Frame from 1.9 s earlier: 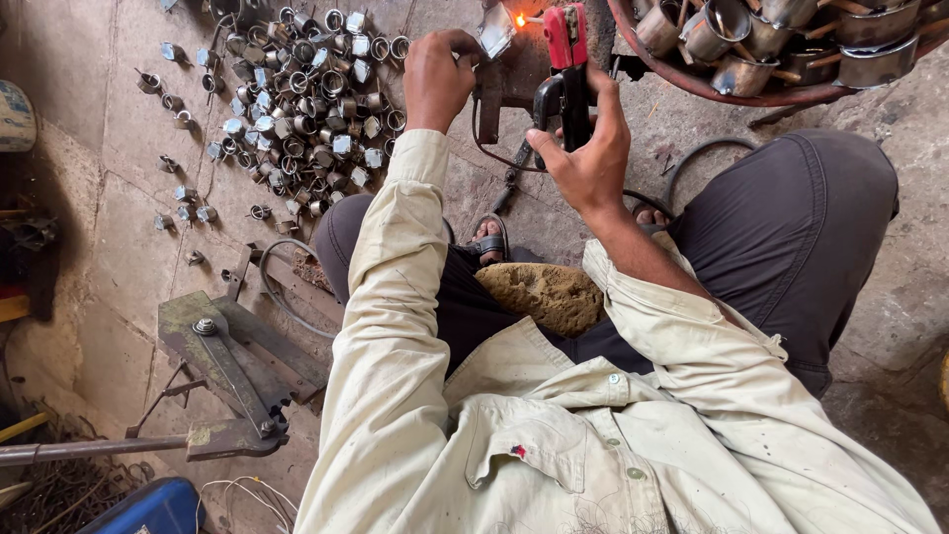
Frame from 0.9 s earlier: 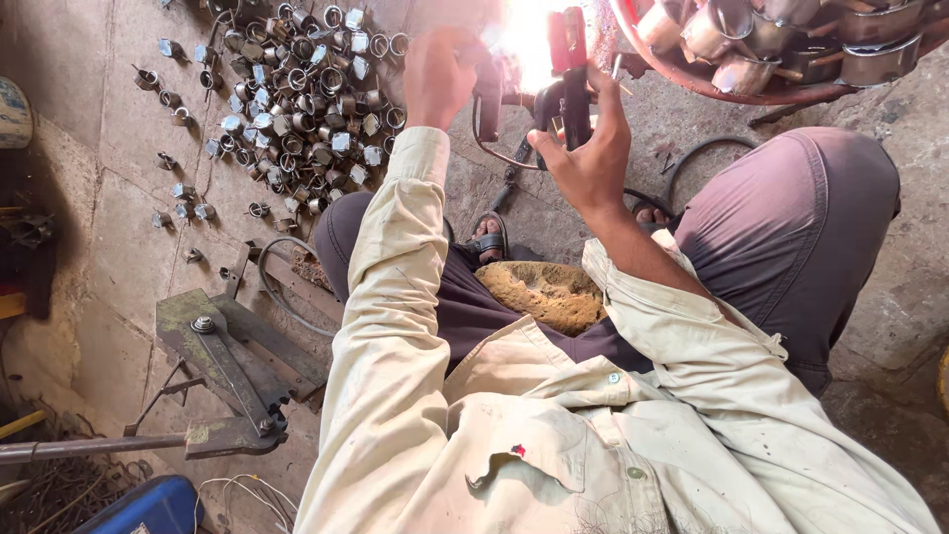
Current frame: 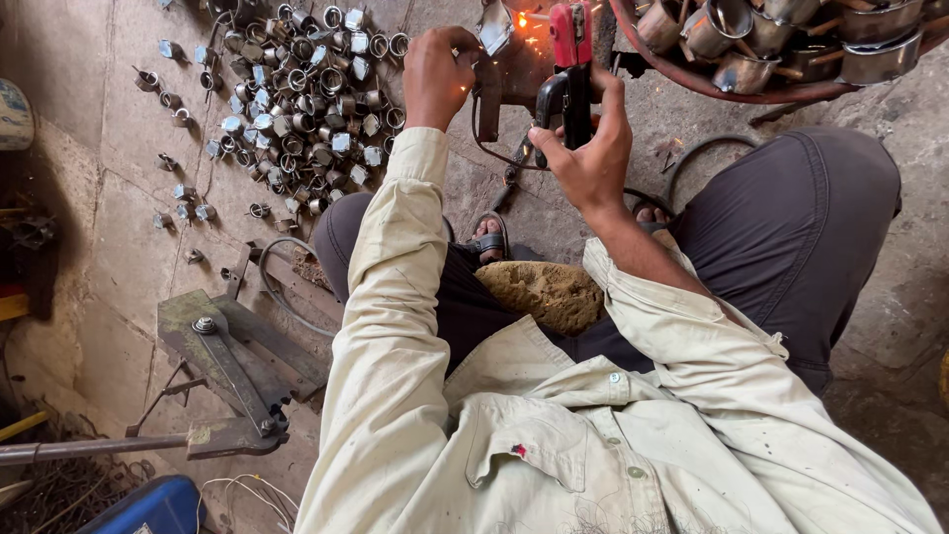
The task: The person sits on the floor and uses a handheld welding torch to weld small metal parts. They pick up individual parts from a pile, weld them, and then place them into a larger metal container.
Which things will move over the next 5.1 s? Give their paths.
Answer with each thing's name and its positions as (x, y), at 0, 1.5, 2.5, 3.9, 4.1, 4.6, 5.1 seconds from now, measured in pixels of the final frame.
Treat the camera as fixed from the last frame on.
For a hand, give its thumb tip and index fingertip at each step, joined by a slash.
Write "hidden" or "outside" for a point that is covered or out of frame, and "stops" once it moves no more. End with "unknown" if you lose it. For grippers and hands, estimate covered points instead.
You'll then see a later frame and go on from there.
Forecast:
right hand: (537, 127)/(581, 71) (533, 123)/(581, 59) (531, 128)/(581, 57) (528, 123)/(579, 55) (528, 123)/(580, 53) (534, 120)/(587, 49) (555, 110)/(616, 46)

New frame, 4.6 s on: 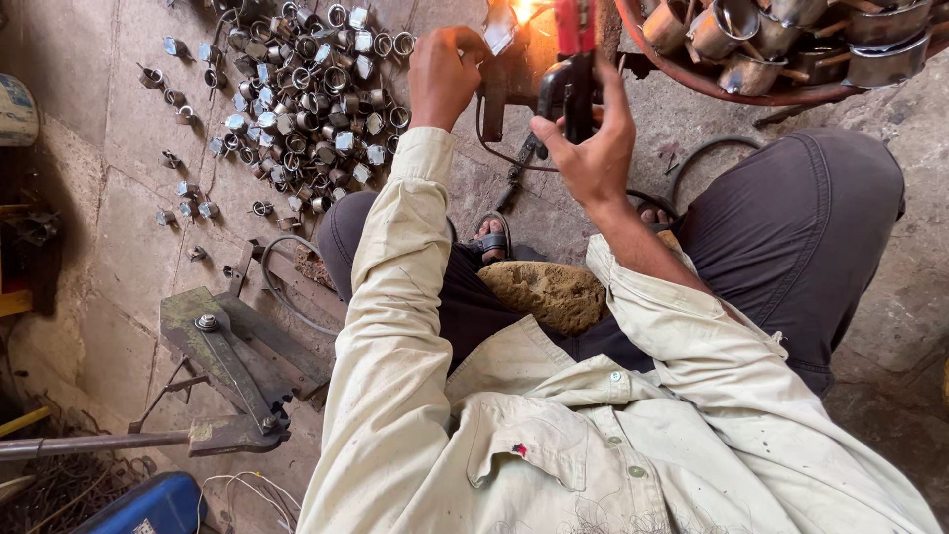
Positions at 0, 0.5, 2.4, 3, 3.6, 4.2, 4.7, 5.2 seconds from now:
red and black welding electrode holder: (578, 70) (595, 79) (934, 25) (917, 23) (909, 19) (898, 14) (890, 24) (820, 43)
small steel cup with rod handle: hidden hidden hidden hidden hidden outside outside (576, 37)
right hand: (539, 119)/(593, 48) (560, 108)/(622, 45) (931, 56)/outside (920, 48)/outside (910, 45)/outside (903, 37)/outside (896, 49)/outside (818, 65)/(842, 15)

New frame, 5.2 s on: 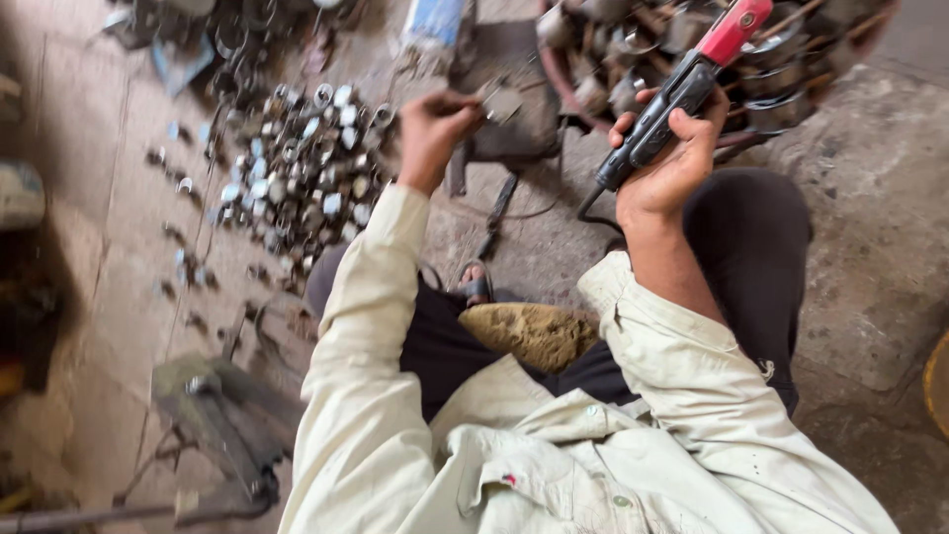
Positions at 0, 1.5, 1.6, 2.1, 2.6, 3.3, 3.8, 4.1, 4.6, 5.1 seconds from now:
red and black welding electrode holder: (681, 96) (538, 127) (537, 128) (523, 129) (518, 131) (521, 127) stops
small steel cup with rod handle: (501, 104) (468, 93) stops
left hand: (473, 114)/(475, 103) (438, 110)/(442, 100) stops
right hand: (680, 114)/(695, 74) (520, 152)/(548, 117) (514, 152)/(547, 113) (490, 162)/(535, 108) (488, 168)/(528, 109) (494, 164)/(534, 105) stops

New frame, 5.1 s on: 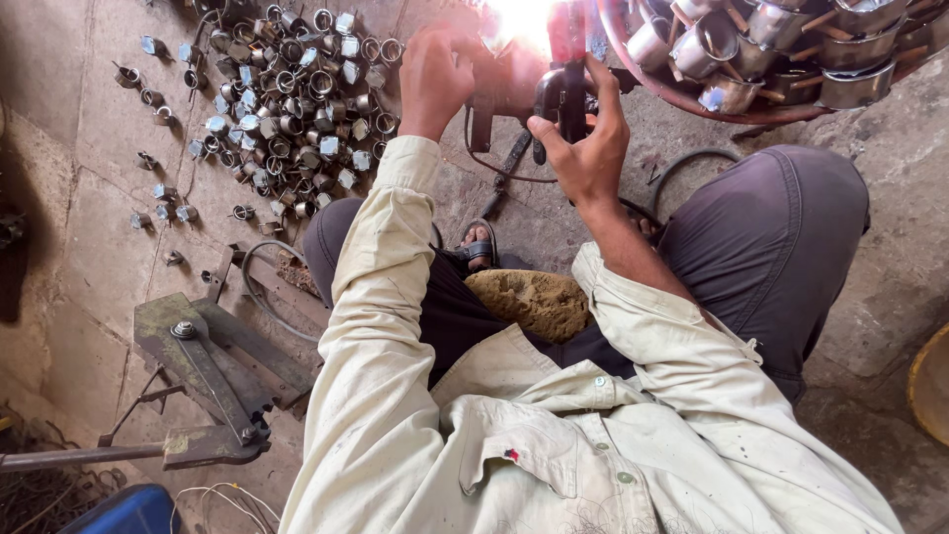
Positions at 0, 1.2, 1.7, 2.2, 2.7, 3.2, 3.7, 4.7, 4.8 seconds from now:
red and black welding electrode holder: (571, 80) (570, 79) (566, 82) (582, 81) (579, 71) (752, 42) (864, 21) (679, 72) (635, 82)
small steel cup with rod handle: (498, 31) (499, 32) (497, 32) (493, 35) (476, 50) hidden hidden hidden hidden
small steel cup with rod handle: hidden hidden hidden hidden hidden hidden hidden (492, 74) (484, 54)
left hand: (464, 55)/(469, 48) (464, 55)/(472, 50) (466, 52)/(470, 57) (466, 57)/(473, 51) (423, 56)/(430, 50) (471, 38)/outside outside (470, 73)/(462, 67) (468, 55)/(461, 50)
right hand: (536, 118)/(586, 57) (532, 121)/(586, 56) (528, 123)/(582, 59) (547, 108)/(608, 50) (550, 103)/(606, 46) (713, 64)/outside (844, 50)/outside (676, 101)/(716, 40) (633, 106)/(669, 45)

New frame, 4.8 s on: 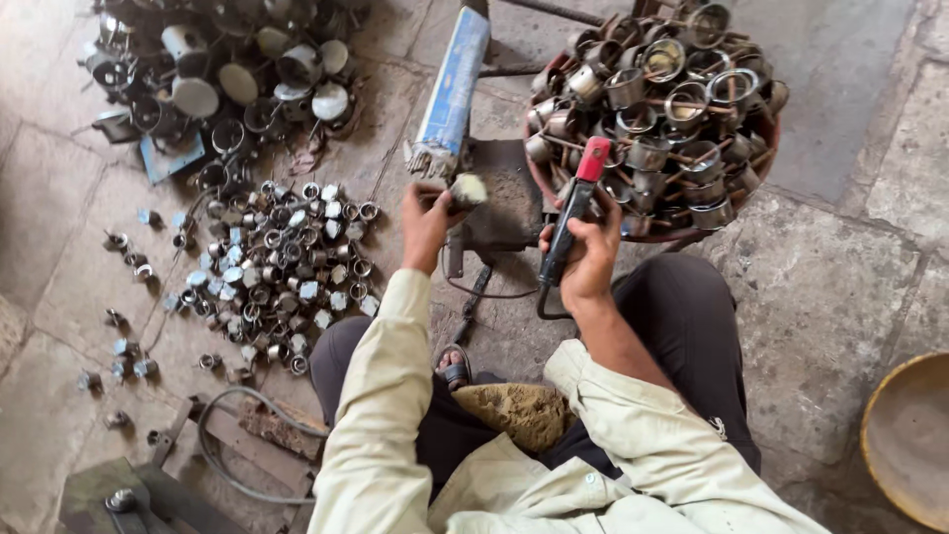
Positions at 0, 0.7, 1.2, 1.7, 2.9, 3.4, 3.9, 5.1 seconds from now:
red and black welding electrode holder: (575, 208) (529, 230) (557, 258) (579, 250) (547, 226) (549, 219) (563, 216) (535, 231)
small steel cup with rod handle: (467, 191) (457, 186) (474, 231) (474, 231) (487, 193) (494, 181) (504, 188) (489, 193)
left hand: (449, 194)/(443, 191) (447, 213)/(450, 201) (432, 233)/(431, 221) (438, 282)/(418, 256) (498, 209)/(468, 190) (465, 197)/(453, 186) (491, 197)/(502, 166) (453, 195)/(457, 188)
right hand: (576, 223)/(594, 184) (517, 244)/(544, 208) (546, 264)/(564, 239) (574, 256)/(573, 227) (517, 253)/(550, 215) (520, 245)/(558, 205) (531, 239)/(563, 205) (500, 263)/(547, 222)

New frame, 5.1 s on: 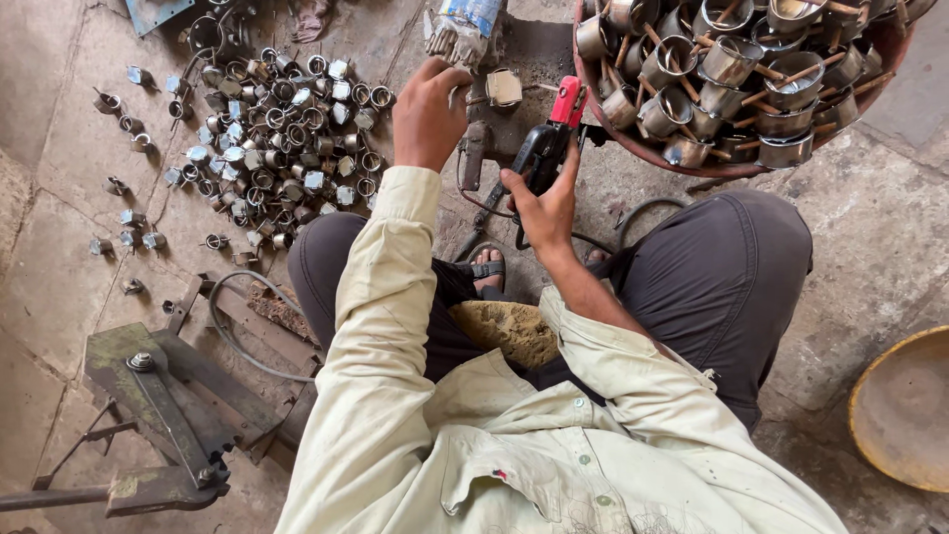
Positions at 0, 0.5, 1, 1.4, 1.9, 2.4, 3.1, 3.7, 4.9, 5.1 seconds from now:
right hand: (505, 176)/(566, 133) (502, 175)/(559, 130) (508, 172)/(573, 127) (504, 174)/(568, 127) (496, 176)/(564, 123) (500, 173)/(569, 117) (505, 172)/(573, 114) (503, 172)/(564, 112) (505, 169)/(570, 114) (508, 167)/(574, 111)

